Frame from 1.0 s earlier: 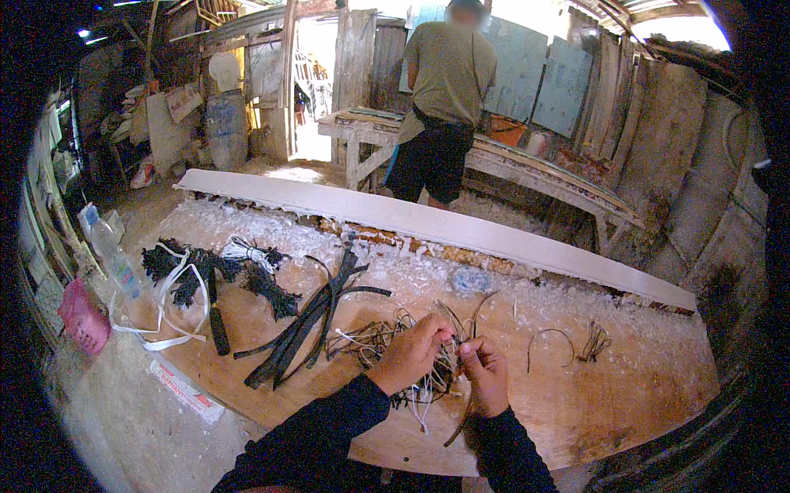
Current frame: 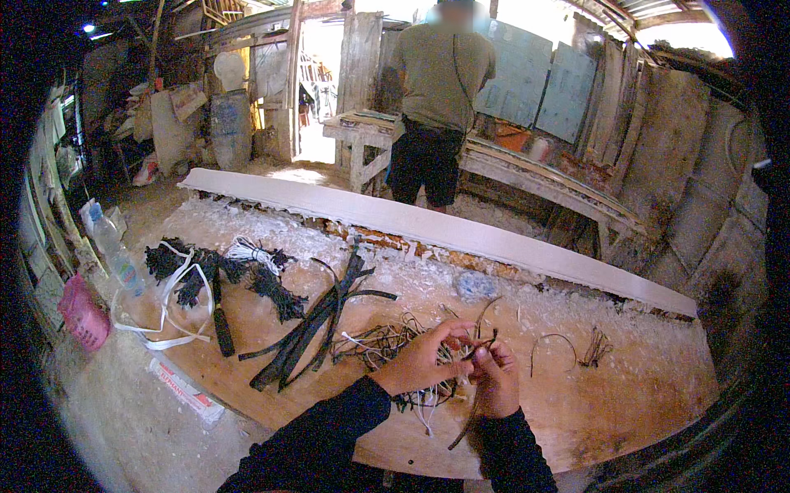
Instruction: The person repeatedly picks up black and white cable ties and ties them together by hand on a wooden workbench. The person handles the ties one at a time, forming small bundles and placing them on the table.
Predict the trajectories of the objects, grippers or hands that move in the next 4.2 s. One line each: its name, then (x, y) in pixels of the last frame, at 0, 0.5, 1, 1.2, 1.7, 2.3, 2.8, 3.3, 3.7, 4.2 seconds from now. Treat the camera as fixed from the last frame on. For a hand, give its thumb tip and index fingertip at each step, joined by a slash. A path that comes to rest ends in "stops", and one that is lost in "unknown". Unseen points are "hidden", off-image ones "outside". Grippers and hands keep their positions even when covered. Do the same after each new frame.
black cable strip: (478, 348) (472, 333) (464, 333) (470, 340) (447, 328) (434, 334) (477, 363) (452, 409) outside outside
left hand: (469, 363)/(468, 327) (440, 330)/(439, 309) (441, 327)/(436, 325) (457, 352)/(448, 353) (432, 321)/(423, 322) (425, 320)/(425, 319) (459, 377)/(457, 374) (431, 438)/(423, 429) (317, 469)/(312, 469) outside
right hand: (479, 349)/(478, 348) (508, 341)/(509, 335) (486, 356)/(488, 349) (480, 350)/(489, 336) (484, 346)/(485, 345) (447, 380)/(450, 376) (495, 339)/(501, 339) (474, 373)/(473, 375) outside outside

